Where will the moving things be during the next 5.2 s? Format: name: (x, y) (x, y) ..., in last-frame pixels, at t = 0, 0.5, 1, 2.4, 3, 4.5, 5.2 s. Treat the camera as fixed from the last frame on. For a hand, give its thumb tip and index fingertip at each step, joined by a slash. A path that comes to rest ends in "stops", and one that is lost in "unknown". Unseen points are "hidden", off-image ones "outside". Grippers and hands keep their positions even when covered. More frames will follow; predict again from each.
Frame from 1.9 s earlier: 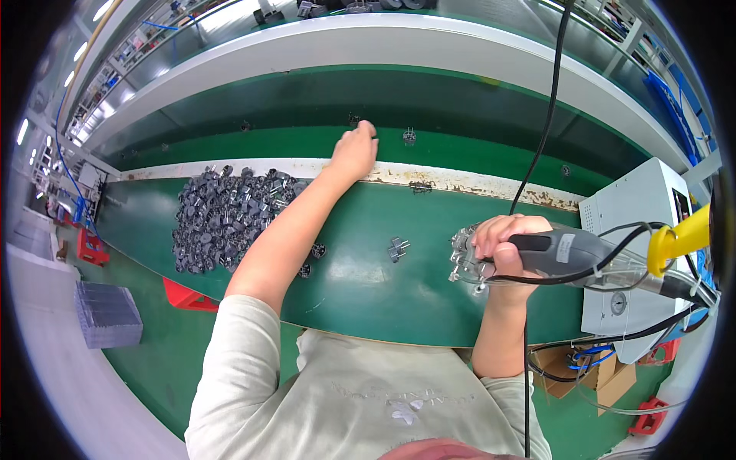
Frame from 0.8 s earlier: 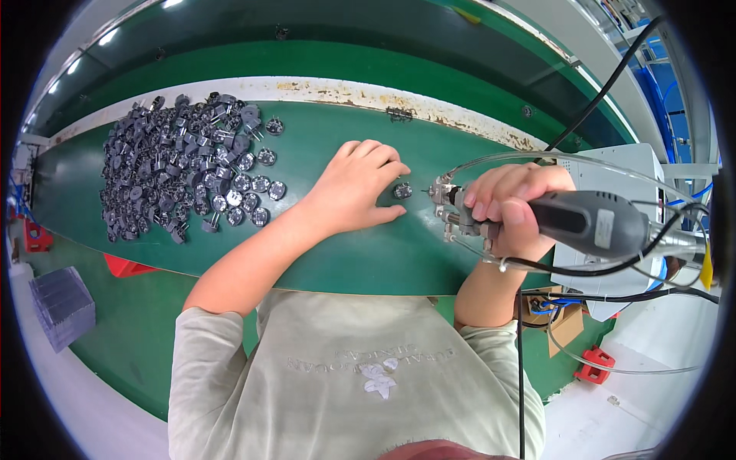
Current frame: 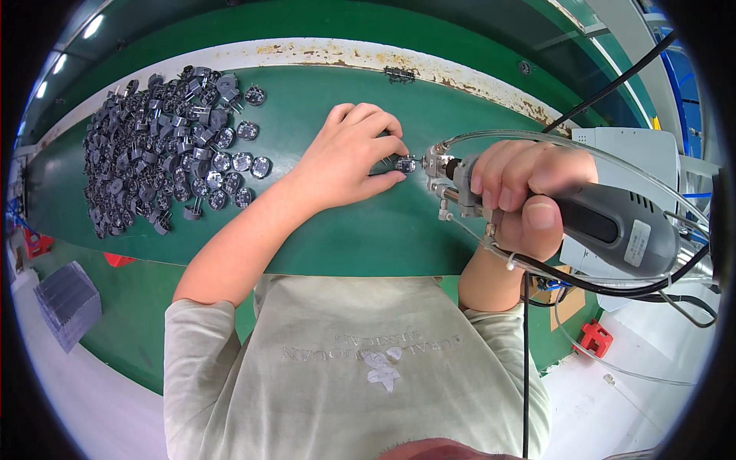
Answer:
gray electric screwdriver: (575, 214) (570, 192) (585, 245) (559, 227) (556, 228) (606, 209) (590, 214)
round black plug insert: (405, 164) (405, 164) (406, 163) (406, 164) (405, 164) outside outside
round black plug insert: (524, 68) (524, 68) (524, 68) (524, 68) (524, 68) (383, 34) (409, 159)
left hand: (393, 175)/(398, 155) (394, 175)/(399, 155) (395, 174)/(401, 155) (396, 175)/(401, 156) (395, 175)/(401, 155) (390, 41)/(392, 28) (401, 176)/(413, 150)
right hand: (518, 215)/(542, 177) (471, 167)/(511, 158) (565, 270)/(567, 215) (536, 259)/(533, 208) (510, 262)/(535, 208) (558, 196)/(575, 170) (562, 230)/(568, 185)

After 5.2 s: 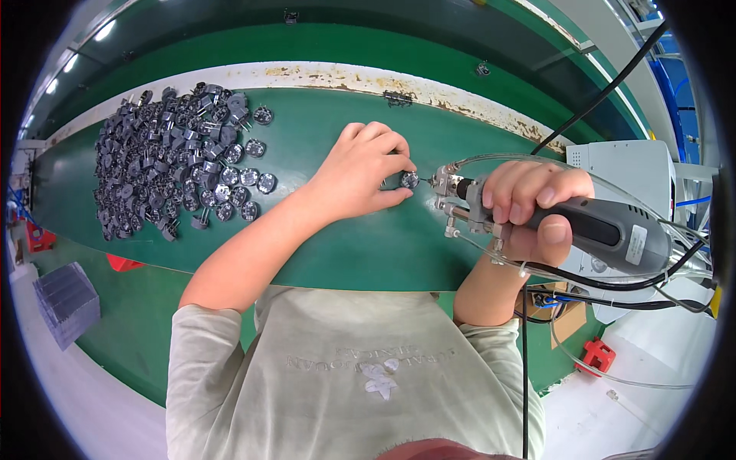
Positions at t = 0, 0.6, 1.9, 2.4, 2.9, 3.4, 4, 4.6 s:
gray electric screwdriver: (569, 221) (562, 215) (548, 224) (543, 225) (542, 227) (552, 242) (552, 233) (552, 225)
left hand: (398, 195)/(410, 170) (394, 195)/(401, 175) (392, 192)/(401, 176) (392, 192)/(402, 176) (395, 192)/(407, 176) (398, 192)/(394, 189) (399, 194)/(396, 188) (395, 192)/(412, 168)
right hand: (541, 237)/(548, 195) (531, 238)/(528, 189) (528, 251)/(527, 205) (536, 252)/(520, 208) (526, 264)/(527, 208) (560, 289)/(543, 234) unknown

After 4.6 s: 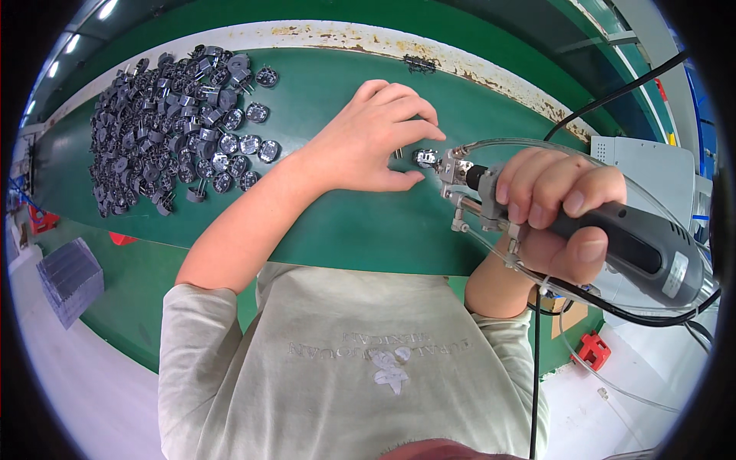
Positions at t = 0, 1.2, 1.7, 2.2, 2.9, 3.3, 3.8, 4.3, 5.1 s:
gray electric screwdriver: (598, 231) (586, 229) (583, 232) (579, 217) (550, 182) (584, 176) (628, 183) (596, 192) (619, 245)
round black plug insert: (427, 158) (424, 158) (422, 157) (423, 166) outside stops
round black plug insert: (509, 29) (509, 29) (509, 29) (509, 29) outside outside hidden hidden hidden
round black plug insert: hidden hidden hidden hidden (448, 184) (448, 184) (448, 163) (391, 133) (420, 129)
left hand: (413, 166)/(434, 141) (410, 165)/(419, 150) (409, 167)/(423, 151) (416, 169)/(426, 153) (256, 1)/outside outside (428, 153)/(449, 128) (272, 113)/(294, 77) (402, 144)/(426, 116)
right hand: (583, 268)/(581, 202) (557, 277)/(564, 208) (543, 274)/(558, 208) (491, 210)/(522, 189) (501, 197)/(519, 165) (527, 165)/(549, 141) (563, 128)/(594, 141) (510, 157)/(557, 148) (545, 244)/(566, 216)

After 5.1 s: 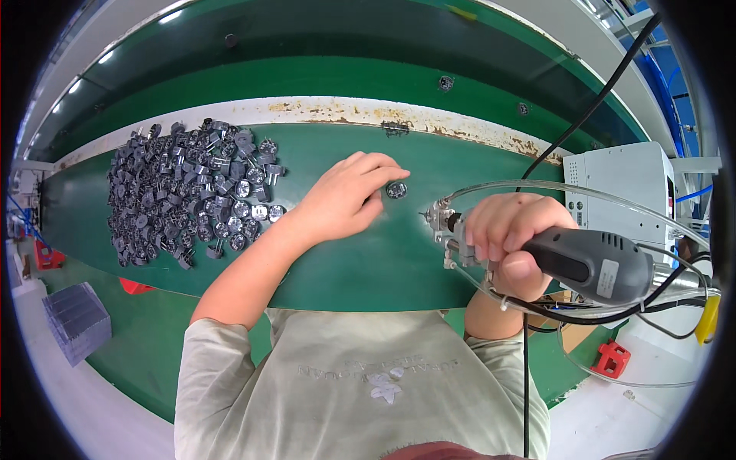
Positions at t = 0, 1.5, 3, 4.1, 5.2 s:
gray electric screwdriver: (560, 255) (534, 240) (522, 239) (566, 278) (587, 251)
round black plug insert: (396, 190) (401, 207) (399, 209) (406, 211) hidden
round black plug insert: (522, 109) (522, 109) (522, 109) (522, 109) (379, 69)
left hand: (387, 201)/(404, 174) (391, 221)/(396, 202) (395, 222)/(397, 202) (399, 201)/(394, 194) (369, 83)/(367, 64)
right hand: (489, 267)/(513, 242) (477, 258)/(498, 228) (488, 255)/(490, 224) (548, 315)/(543, 256) (528, 225)/(558, 215)

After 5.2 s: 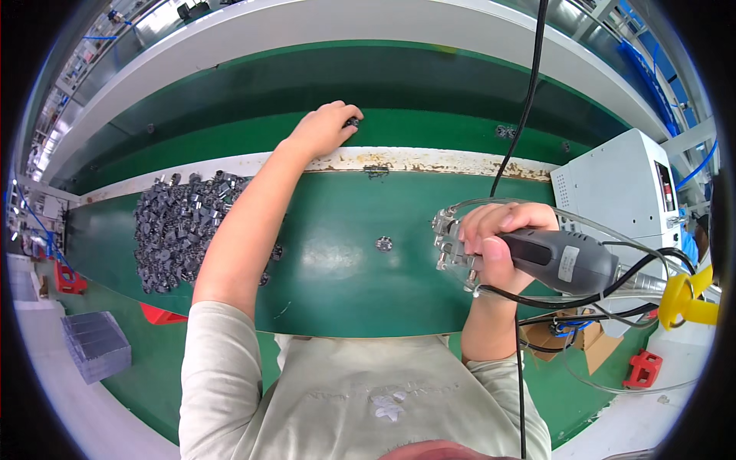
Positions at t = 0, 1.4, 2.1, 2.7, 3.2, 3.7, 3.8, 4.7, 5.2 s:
gray electric screwdriver: (543, 255) (475, 246) (463, 239) (468, 257) (459, 254) (448, 266) (492, 271) (524, 245) (501, 246)
round black plug insert: (352, 122) (353, 232) (349, 239) (343, 241) (339, 238) (349, 242) (350, 243) (291, 127) (291, 127)
pair of black plug inserts: (506, 132) (506, 132) (506, 132) (506, 132) (506, 132) (506, 132) (506, 132) (383, 128) (383, 238)
left hand: (358, 132)/(356, 115) (381, 254)/(383, 235) (382, 252)/(383, 239) (382, 252)/(385, 236) (382, 252)/(386, 237) (381, 254)/(386, 238) (380, 252)/(384, 235) (389, 142)/(385, 124) (388, 252)/(393, 229)
right hand: (474, 238)/(507, 226) (445, 274)/(460, 229) (382, 243)/(409, 232) (450, 273)/(450, 242) (430, 274)/(436, 243) (385, 281)/(407, 255) (444, 305)/(463, 263) (461, 251)/(491, 226) (467, 261)/(474, 232)

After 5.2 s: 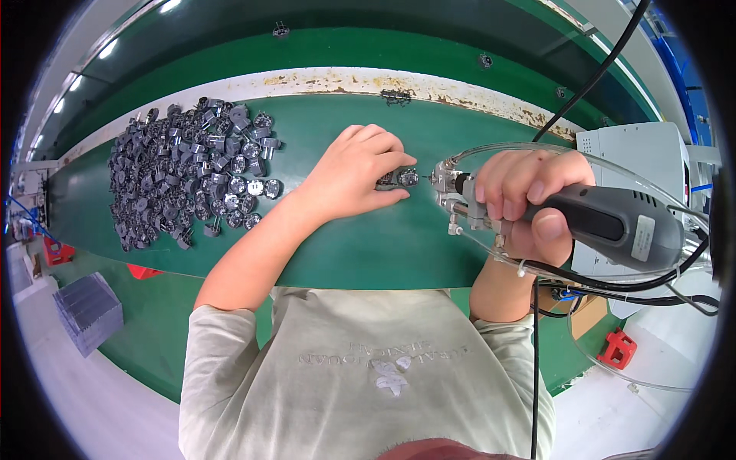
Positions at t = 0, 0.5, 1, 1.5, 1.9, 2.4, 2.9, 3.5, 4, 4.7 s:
gray electric screwdriver: (577, 215) (556, 203) (552, 207) (545, 205) (537, 191) (560, 233) (546, 211) (539, 219) (534, 216) (563, 232)
pair of black plug inserts: (401, 177) (395, 174) (391, 175) (389, 175) (387, 178) (388, 181) (386, 179) (385, 179) (385, 181) (402, 183)
right hand: (542, 229)/(540, 189) (514, 224)/(520, 180) (522, 229)/(517, 185) (515, 227)/(508, 184) (443, 187)/(475, 170) (533, 256)/(531, 210) (509, 226)/(509, 194) (498, 237)/(502, 199) (431, 222)/(464, 199) (514, 249)/(515, 202)

